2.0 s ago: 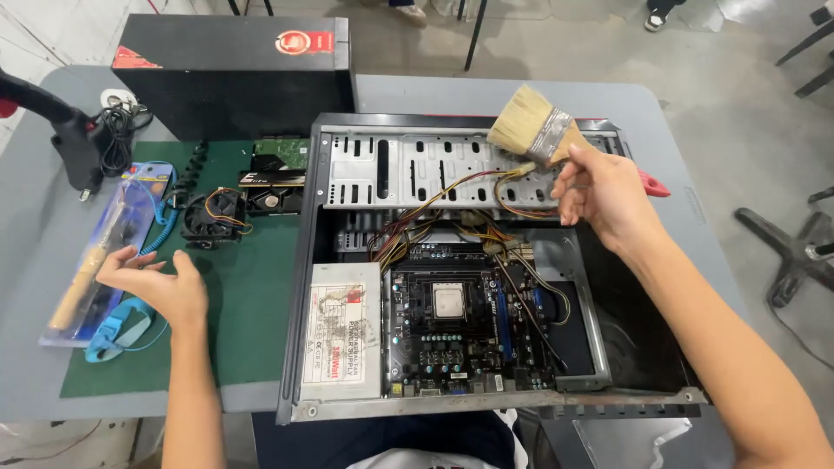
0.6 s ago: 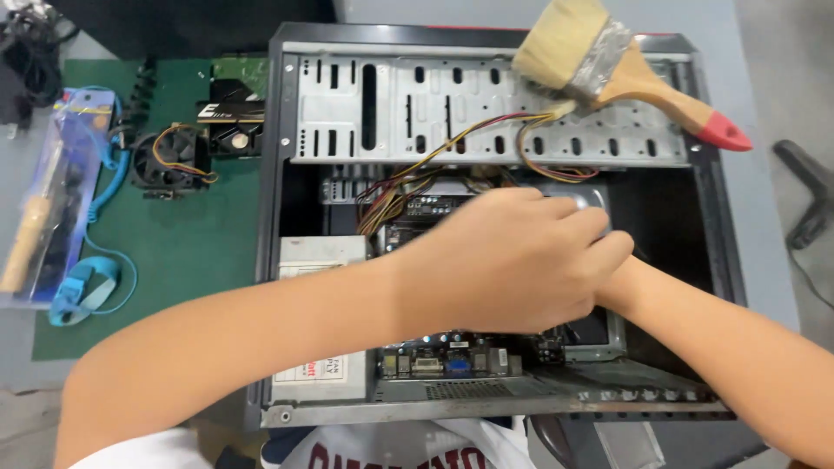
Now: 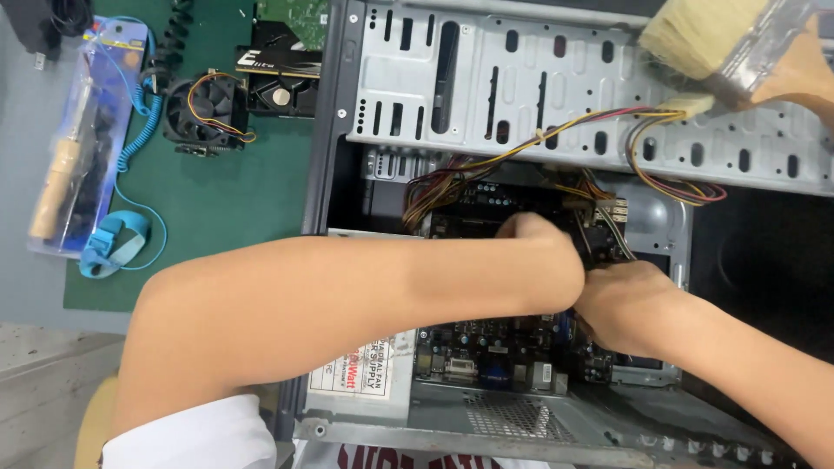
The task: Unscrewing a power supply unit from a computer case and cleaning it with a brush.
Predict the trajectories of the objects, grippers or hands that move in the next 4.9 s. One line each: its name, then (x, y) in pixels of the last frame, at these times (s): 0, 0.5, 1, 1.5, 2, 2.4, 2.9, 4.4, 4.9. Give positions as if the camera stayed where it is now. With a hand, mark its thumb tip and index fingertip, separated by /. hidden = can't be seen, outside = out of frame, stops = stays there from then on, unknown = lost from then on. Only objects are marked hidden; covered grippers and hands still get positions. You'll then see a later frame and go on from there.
left hand: (520, 283)/(540, 265) (508, 267)/(525, 236) (551, 238)/(543, 241) (587, 244)/(560, 231) (524, 237)/(515, 207) (526, 239)/(498, 211) (513, 225)/(487, 195) outside/(542, 423) (356, 287)/(330, 260)
right hand: (588, 319)/(600, 320) (614, 287)/(618, 292) (572, 291)/(583, 297) (574, 311)/(587, 306) (595, 288)/(595, 281) (575, 289)/(587, 282) outside unknown

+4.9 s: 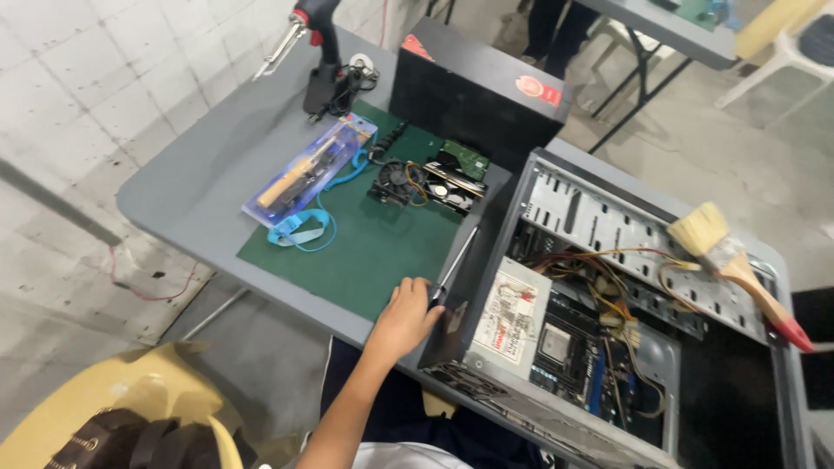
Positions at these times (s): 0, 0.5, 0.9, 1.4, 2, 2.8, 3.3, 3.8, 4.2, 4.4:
long screwdriver with dark translucent handle: (448, 274) (419, 291) (579, 341) outside outside outside outside (810, 460) (794, 422) (822, 462)
open desktop computer case: (619, 332) (619, 332) (619, 332) (619, 332) (619, 332) (656, 339) (612, 315) (592, 301) (600, 298) (608, 314)
left hand: (440, 310)/(424, 288) (401, 333)/(400, 311) (518, 413)/(531, 376) outside (483, 409)/(495, 371) (534, 329)/(554, 321) (573, 312)/(562, 293) (564, 309)/(554, 296) (567, 307)/(560, 297) (582, 304)/(591, 301)

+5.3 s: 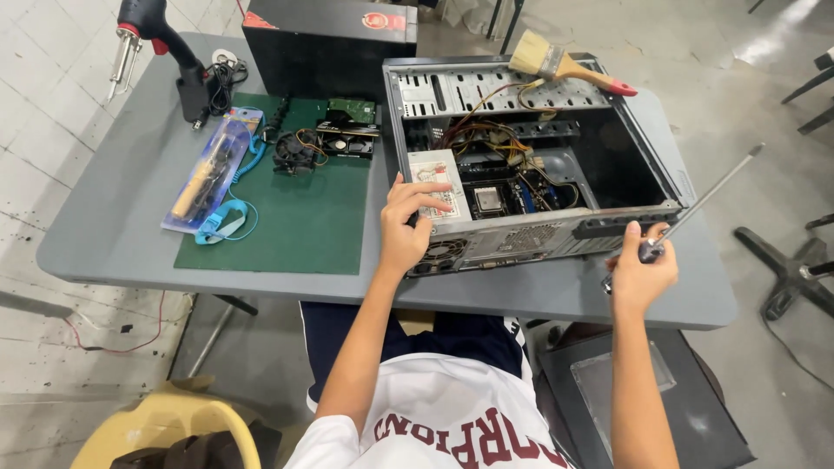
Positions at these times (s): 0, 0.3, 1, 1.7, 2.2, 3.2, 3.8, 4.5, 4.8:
long screwdriver with dark translucent handle: (675, 227) (657, 211) (505, 350) (495, 340) (494, 340) (491, 341) (465, 351) stops
left hand: (425, 216)/(447, 215) (428, 212)/(452, 215) (445, 156)/(441, 139) (453, 152)/(444, 144) stops
right hand: (637, 223)/(638, 256) (628, 215)/(631, 245) (515, 375)/(528, 389) (496, 362)/(514, 376) (496, 362)/(516, 376) (509, 346)/(503, 371) (464, 361)/(464, 379) (511, 429)/(452, 410) (488, 409)/(465, 426)

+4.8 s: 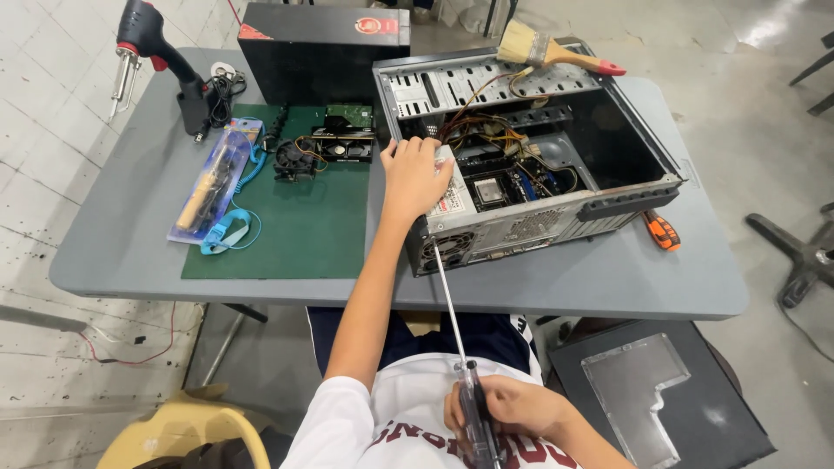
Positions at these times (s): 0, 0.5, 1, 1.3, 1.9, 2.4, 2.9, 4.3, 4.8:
long screwdriver with dark translucent handle: (461, 350) (475, 345) (479, 343) (469, 343) (471, 331) (471, 336) (476, 334) (469, 337) (470, 342)
right hand: (487, 407)/(466, 425) (510, 424)/(468, 410) (532, 412)/(472, 399) (517, 401)/(469, 410) (494, 426)/(462, 409) (536, 407)/(461, 398) (512, 397)/(464, 390) (479, 379)/(459, 417) (537, 393)/(451, 416)

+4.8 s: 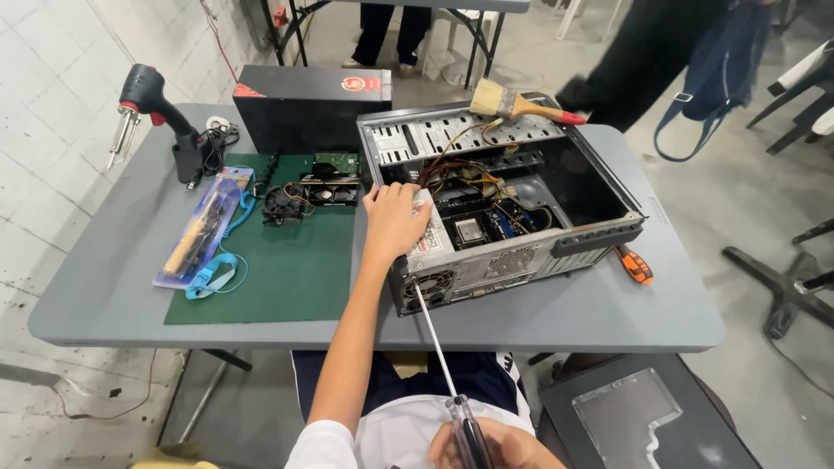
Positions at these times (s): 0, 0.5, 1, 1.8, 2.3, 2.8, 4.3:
long screwdriver with dark translucent handle: (448, 382) (444, 380) (441, 381) (442, 381) (440, 382) (440, 384) (461, 396)
right hand: (513, 432)/(432, 461) (452, 432)/(424, 449) (481, 468)/(435, 461) outside/(424, 451) outside/(428, 451) outside/(426, 463) (536, 454)/(461, 464)

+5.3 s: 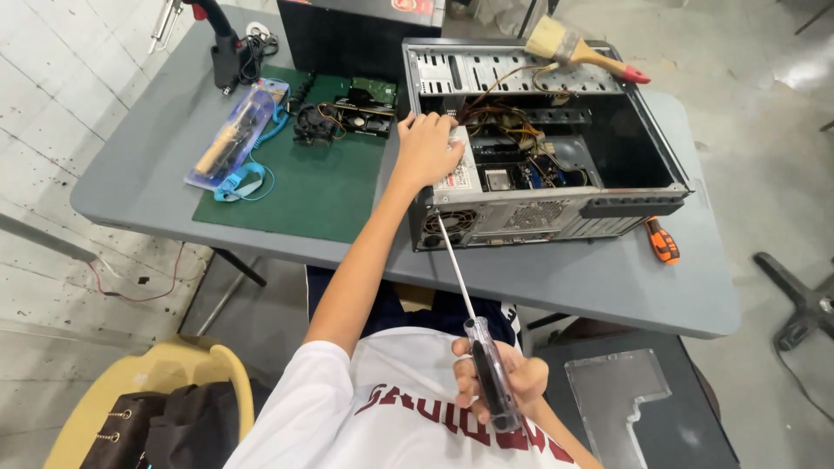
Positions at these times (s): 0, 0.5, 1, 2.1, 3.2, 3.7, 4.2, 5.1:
right hand: (509, 385)/(459, 352) (510, 384)/(458, 363) (513, 349)/(473, 378) (504, 363)/(466, 373) (534, 356)/(468, 352) (514, 358)/(473, 349) (491, 341)/(458, 353) (505, 348)/(462, 342)

